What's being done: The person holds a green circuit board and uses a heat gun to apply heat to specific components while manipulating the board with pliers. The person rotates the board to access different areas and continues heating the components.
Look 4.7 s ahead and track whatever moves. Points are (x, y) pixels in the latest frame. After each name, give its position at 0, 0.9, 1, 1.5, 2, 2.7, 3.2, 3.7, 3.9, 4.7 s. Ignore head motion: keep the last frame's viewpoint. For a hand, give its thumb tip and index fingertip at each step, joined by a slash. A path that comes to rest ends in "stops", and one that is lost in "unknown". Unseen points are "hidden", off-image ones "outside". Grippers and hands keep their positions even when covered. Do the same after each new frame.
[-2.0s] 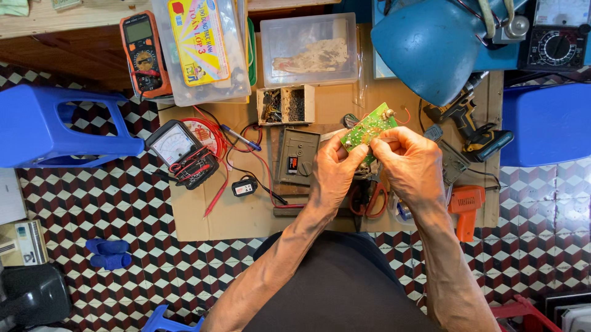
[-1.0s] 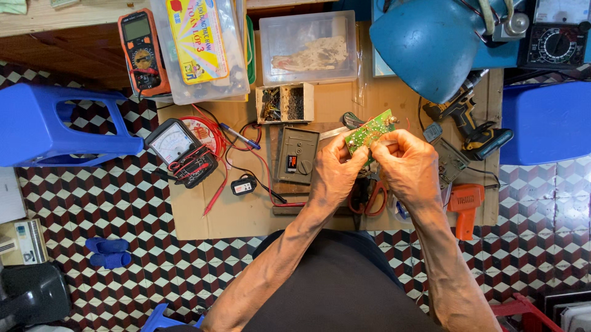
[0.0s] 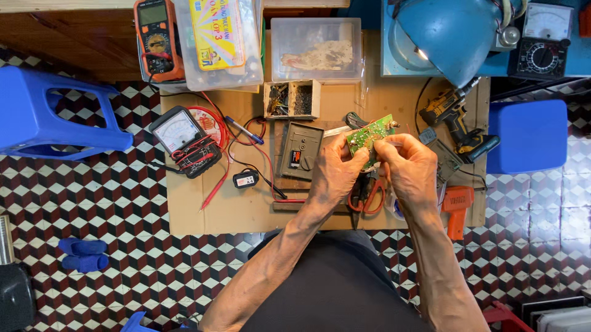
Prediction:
green circuit board: (371, 138) (368, 142) (372, 142) (392, 142) (366, 136) stops
small gray scraping piece: hidden (447, 149) (452, 152) (463, 144) (433, 129) (414, 130) (419, 128) (425, 127) (426, 129) (405, 138)
left hand: (364, 151)/(365, 134) (366, 148)/(356, 129) (372, 146)/(359, 127) (396, 144)/(378, 132) (434, 140)/(428, 127) (401, 129)/(404, 126) (410, 131)/(411, 126) (419, 135)/(421, 127) (419, 135)/(417, 128) (392, 138)/(398, 138)
right hand: (382, 145)/(380, 147) (461, 151)/(451, 146) (467, 155)/(457, 149) (478, 153)/(471, 145) (441, 137)/(441, 127) (428, 133)/(426, 123) (427, 130)/(419, 129) (431, 129)/(424, 128) (432, 132)/(424, 129) (418, 135)/(405, 136)

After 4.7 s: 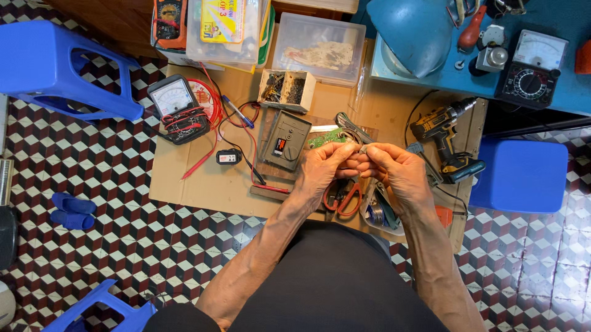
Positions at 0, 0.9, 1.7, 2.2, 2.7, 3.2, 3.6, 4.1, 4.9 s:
green circuit board: (329, 140) (329, 140) (329, 140) (329, 140) (332, 149) (336, 139) (360, 127) (359, 124) (362, 131)
small gray scraping piece: (362, 149) (362, 157) (356, 170) (353, 171) (363, 175) (354, 153) (366, 133) (373, 121) (378, 128)
left hand: (348, 146)/(357, 149) (354, 161)/(356, 160) (349, 171)/(352, 171) (330, 155)/(328, 148) (320, 146)/(319, 139) (317, 141)/(320, 138) (339, 123)/(344, 121) (348, 119)/(352, 121) (344, 127)/(354, 126)
right hand: (374, 148)/(364, 148) (371, 160)/(363, 155) (363, 170)/(358, 172) (359, 169)/(355, 171) (370, 176)/(365, 177) (362, 153)/(360, 154) (371, 133)/(368, 134) (375, 124)/(375, 125) (365, 133)/(369, 134)

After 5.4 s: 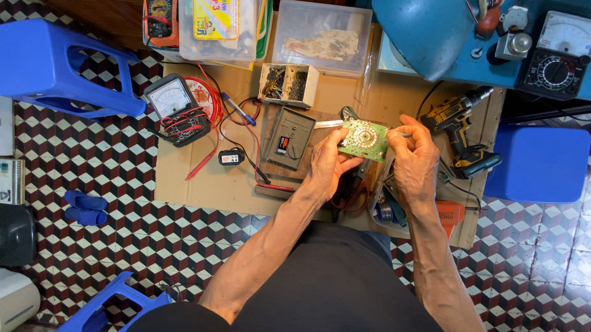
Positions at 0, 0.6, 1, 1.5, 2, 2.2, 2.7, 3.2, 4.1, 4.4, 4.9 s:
left hand: (342, 130)/(354, 129) (342, 133)/(353, 130) (343, 135)/(353, 132) (347, 143)/(353, 136) (356, 146)/(355, 137) (356, 146)/(356, 136) (358, 144)/(355, 133) (361, 144)/(359, 134) stops
right hand: (392, 134)/(391, 134) (388, 133)/(386, 135) (383, 139)/(382, 139) (370, 144)/(375, 145) (373, 144)/(378, 144) (374, 145)/(379, 145) (376, 143)/(381, 142) (378, 144)/(383, 143) (379, 142)/(385, 141) stops

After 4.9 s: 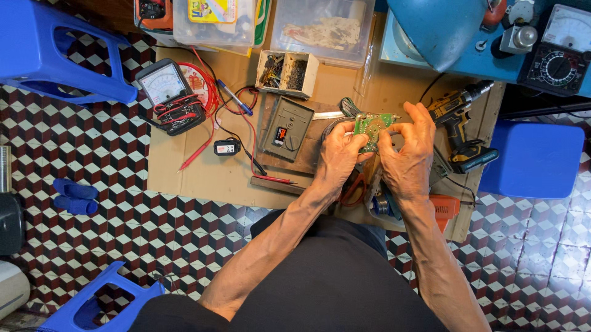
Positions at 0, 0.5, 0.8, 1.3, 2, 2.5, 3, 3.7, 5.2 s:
green circuit board: (373, 130) (374, 131) (373, 131) (371, 131) (371, 131) (370, 131) (370, 127) (366, 129) (359, 150)
left hand: (365, 136)/(362, 126) (364, 136)/(361, 127) (364, 136)/(361, 126) (363, 136)/(360, 126) (363, 135)/(362, 126) (359, 135)/(358, 126) (356, 129)/(364, 116) (356, 124)/(359, 119) (362, 127)/(364, 133)
right hand: (383, 135)/(390, 134) (382, 137)/(389, 136) (381, 137)/(388, 135) (381, 137)/(386, 136) (379, 138)/(384, 136) (375, 137)/(381, 133) (389, 127)/(389, 127) (385, 125)/(384, 123) (375, 136)/(377, 133)

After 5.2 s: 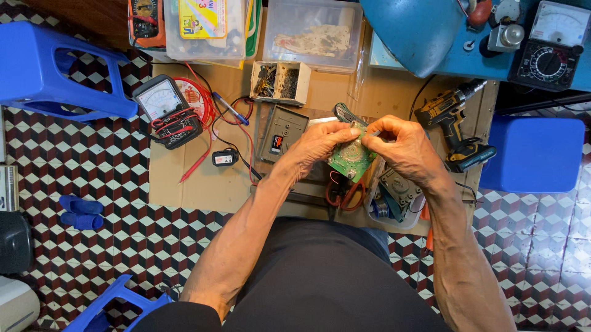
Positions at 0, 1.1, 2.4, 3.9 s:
green circuit board: (352, 154) (363, 124) (366, 123) (369, 128)
left hand: (354, 131)/(357, 137) (354, 140)/(353, 116) (356, 132)/(356, 120) (361, 136)/(361, 128)
right hand: (366, 140)/(369, 136) (373, 126)/(377, 124) (368, 127)/(373, 129) (373, 133)/(380, 132)

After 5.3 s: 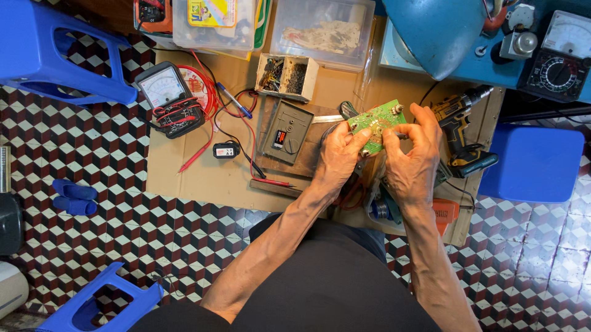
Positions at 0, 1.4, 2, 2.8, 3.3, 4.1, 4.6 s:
green circuit board: (377, 126) (373, 126) (375, 127) (373, 129) (373, 129) (359, 114) (362, 112)
left hand: (366, 132)/(369, 125) (364, 131)/(365, 125) (366, 133)/(367, 129) (364, 135)/(364, 134) (365, 134)/(365, 131) (349, 115)/(355, 110) (350, 111)/(357, 107)
right hand: (388, 132)/(394, 134) (376, 135)/(383, 134) (377, 135)/(383, 134) (375, 137)/(381, 134) (376, 136)/(382, 135) (388, 111)/(393, 111) (387, 115)/(388, 114)

